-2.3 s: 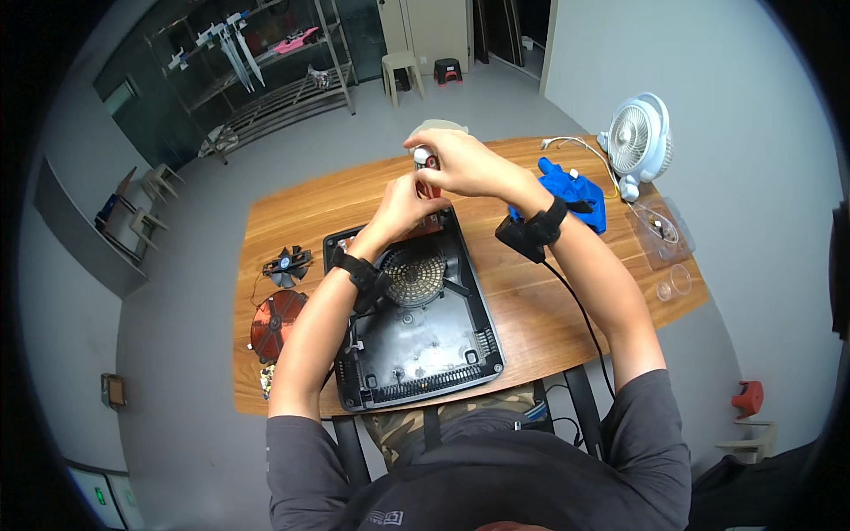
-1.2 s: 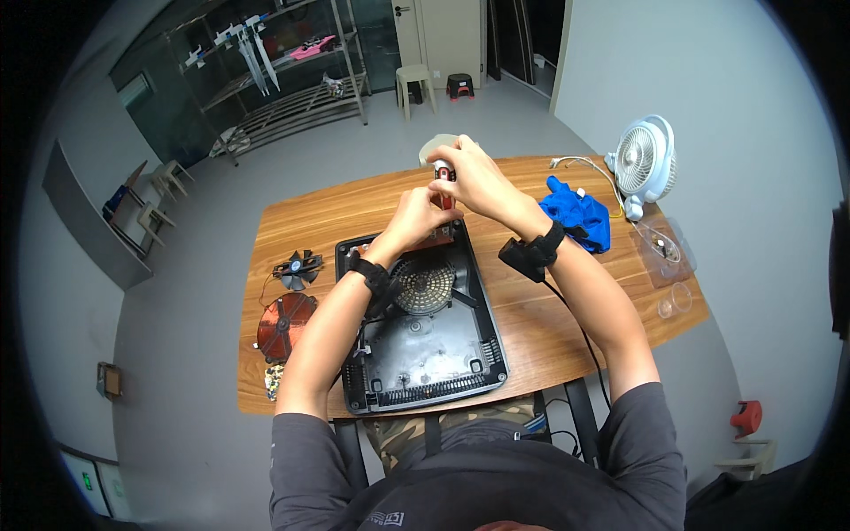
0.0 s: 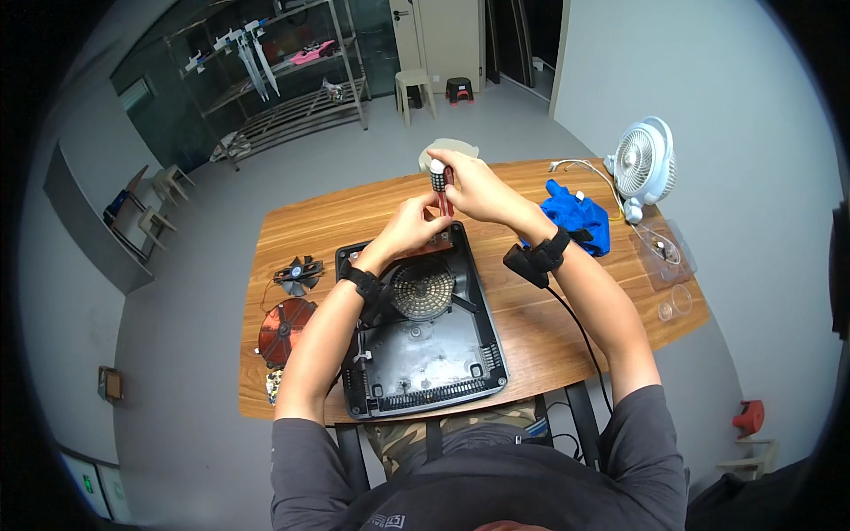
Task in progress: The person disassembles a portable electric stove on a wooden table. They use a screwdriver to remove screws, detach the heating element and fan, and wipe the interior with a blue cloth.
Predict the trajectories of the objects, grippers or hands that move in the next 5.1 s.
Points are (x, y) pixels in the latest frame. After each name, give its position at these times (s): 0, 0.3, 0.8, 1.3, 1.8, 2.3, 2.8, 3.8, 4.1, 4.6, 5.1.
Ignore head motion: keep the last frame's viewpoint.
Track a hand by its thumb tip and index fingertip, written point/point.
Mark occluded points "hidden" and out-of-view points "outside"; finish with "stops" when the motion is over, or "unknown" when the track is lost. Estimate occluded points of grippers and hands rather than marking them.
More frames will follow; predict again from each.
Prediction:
left hand: (456, 223)/(446, 214) (451, 218)/(441, 205) (458, 220)/(446, 207) (455, 225)/(444, 214) (443, 240)/(441, 235) (343, 222)/(341, 220) (333, 251)/(334, 244) (422, 253)/(423, 236) (423, 256)/(423, 242) stops
right hand: (441, 187)/(431, 154) (440, 194)/(436, 157) (438, 194)/(440, 161) (434, 191)/(438, 161) (429, 184)/(436, 154) (426, 179)/(434, 151) (443, 185)/(448, 154) (448, 182)/(453, 150) (437, 189)/(441, 158) (435, 189)/(437, 158) (429, 195)/(433, 160)

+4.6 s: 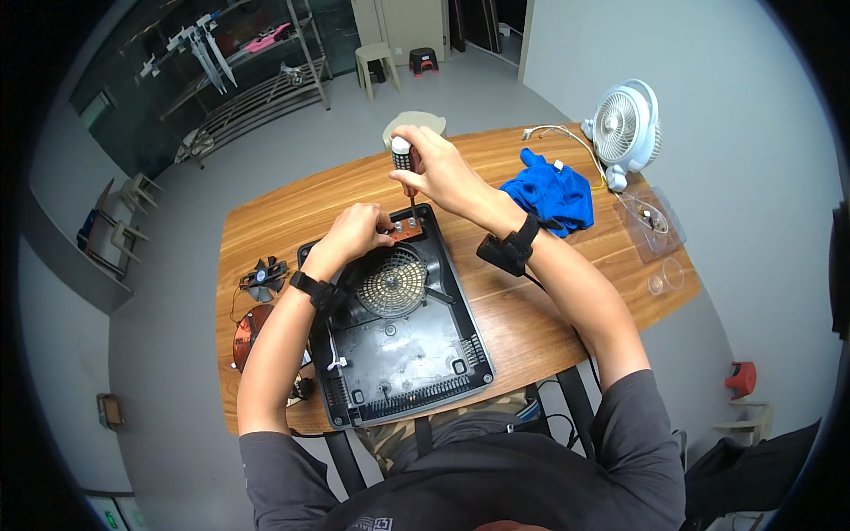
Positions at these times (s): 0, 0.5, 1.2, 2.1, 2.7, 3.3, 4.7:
red and black screwdriver with white cap: (408, 183) (405, 187) (407, 189) (393, 168) (393, 178) (396, 178) (391, 165)
left hand: (389, 244)/(388, 228) (387, 243)/(386, 229) (387, 245)/(385, 230) (395, 209)/(390, 197) (402, 182)/(392, 178) (405, 184)/(393, 177) (407, 189)/(395, 179)
right hand: (396, 172)/(396, 136) (390, 179)/(391, 139) (393, 161)/(398, 143) (389, 169)/(396, 146) (375, 161)/(385, 135) (380, 158)/(382, 130) (385, 167)/(389, 133)

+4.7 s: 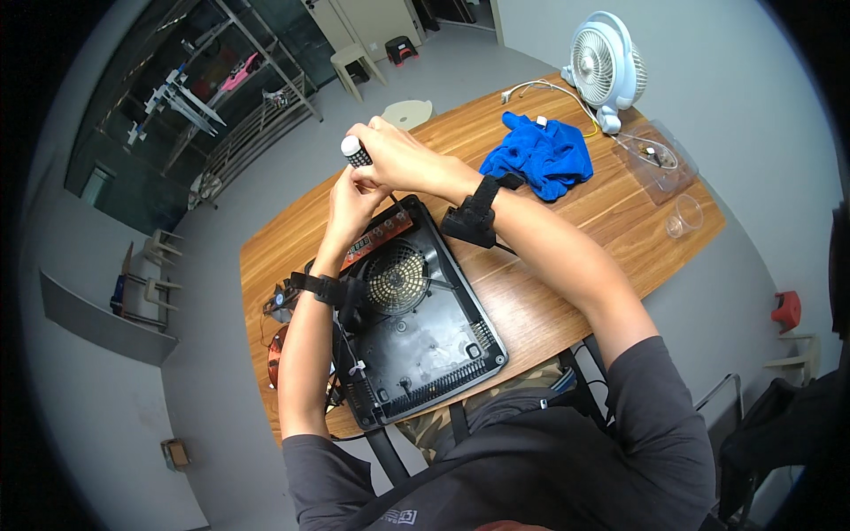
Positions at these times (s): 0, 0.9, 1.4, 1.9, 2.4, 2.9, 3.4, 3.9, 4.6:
red and black screwdriver with white cap: (368, 167) (367, 166) (369, 168) (370, 172) (374, 172) (375, 163) (361, 166) (441, 160) (481, 196)
left hand: (390, 185)/(377, 179) (388, 185)/(377, 181) (388, 185)/(378, 177) (389, 188)/(379, 179) (391, 204)/(386, 198) (398, 210)/(397, 207) (384, 201)/(383, 194) (300, 252)/(300, 250) (305, 260)/(305, 256)
right hand: (360, 172)/(355, 137) (362, 174)/(360, 138) (367, 171)/(362, 136) (369, 178)/(374, 152) (370, 176)/(376, 153) (369, 170)/(370, 141) (362, 151)/(372, 129) (425, 151)/(439, 130) (467, 192)/(475, 166)

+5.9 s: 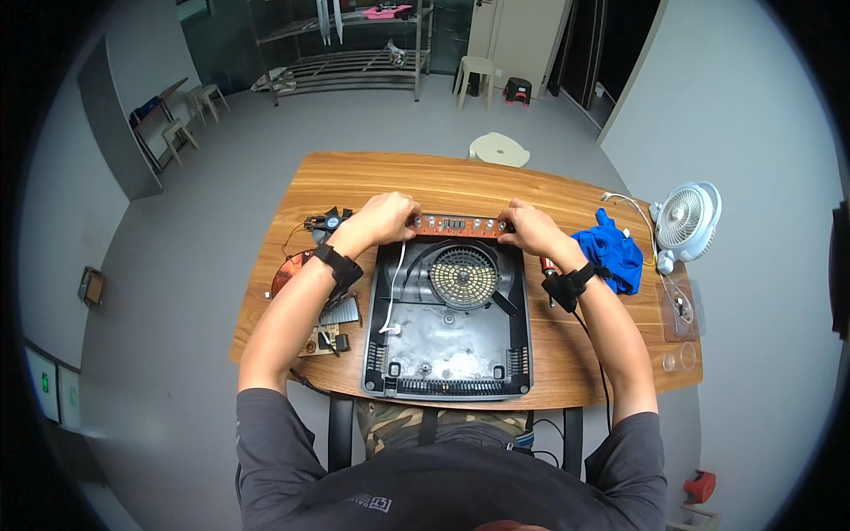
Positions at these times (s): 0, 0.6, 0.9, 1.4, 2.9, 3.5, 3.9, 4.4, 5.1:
long orange control circuit board: (458, 226) (378, 184) (355, 187) (355, 201) stops
blue cloth: (611, 252) (611, 252) (611, 252) (611, 252) (606, 253) (568, 249) stops
left hand: (409, 232)/(414, 215) (325, 192)/(333, 177) (310, 195)/(318, 180) (316, 212)/(322, 196) (407, 349)/(457, 285) (411, 349)/(461, 286) stops
right hand: (502, 241)/(501, 220) (424, 200)/(431, 181) (396, 197)/(403, 186) (390, 209)/(393, 195) (578, 257)/(587, 242) (511, 244)/(506, 221) (494, 255)/(486, 238) (491, 253)/(491, 241) (495, 242)/(494, 237)

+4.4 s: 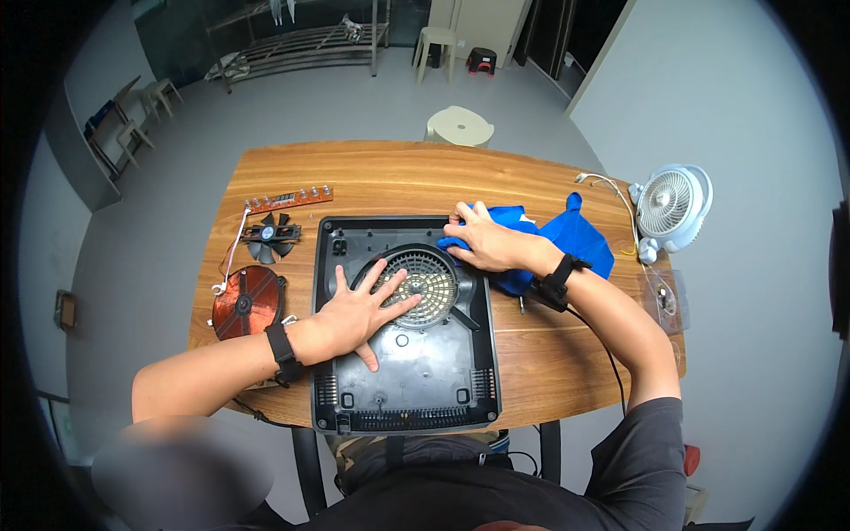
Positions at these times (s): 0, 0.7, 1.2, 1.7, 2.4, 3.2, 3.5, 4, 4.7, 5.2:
blue cloth: (541, 243) (543, 244) (543, 239) (540, 244) (541, 244) (522, 239) (520, 234) (510, 237) stops
right hand: (451, 253)/(451, 239) (455, 241)/(454, 234) (463, 257)/(458, 244) (465, 251)/(458, 239) (481, 285)/(471, 273) (424, 246)/(418, 237) (417, 239)/(412, 230) (396, 249)/(388, 241) (380, 212)/(378, 202) (373, 256)/(362, 250)

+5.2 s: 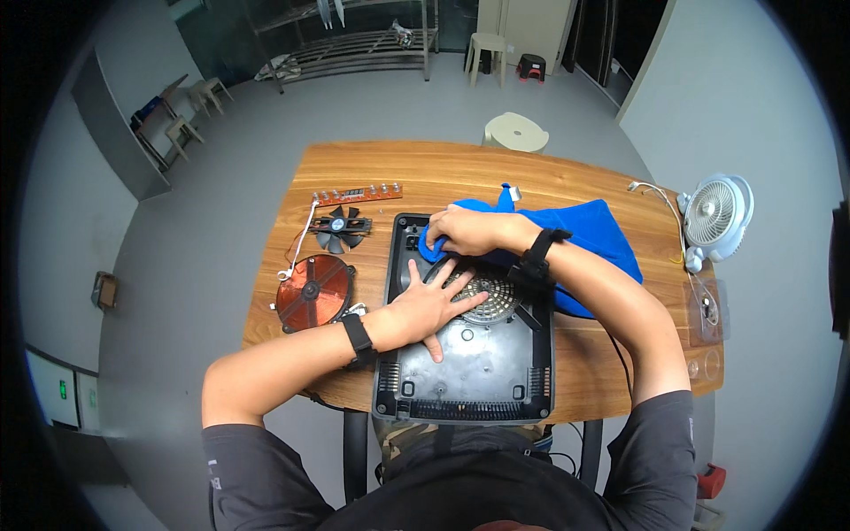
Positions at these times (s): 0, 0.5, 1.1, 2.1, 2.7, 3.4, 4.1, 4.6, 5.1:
blue cloth: (564, 236) (543, 237) (541, 234) (518, 253) (553, 242) (541, 249) (538, 251) (544, 248) (537, 254)
left hand: (431, 362)/(485, 295) (428, 361)/(485, 295) (428, 360)/(484, 295) (429, 362)/(484, 294) (431, 355)/(479, 295) (409, 337)/(445, 278) (413, 335)/(445, 262) (411, 335)/(436, 257) (414, 337)/(431, 257)
right hand: (440, 252)/(429, 246) (415, 249)/(404, 234) (412, 247)/(404, 234) (440, 219)/(424, 207) (517, 301)/(497, 269) (482, 291)/(468, 276) (486, 303)/(484, 284) (507, 304)/(505, 296) (476, 298)/(455, 288)

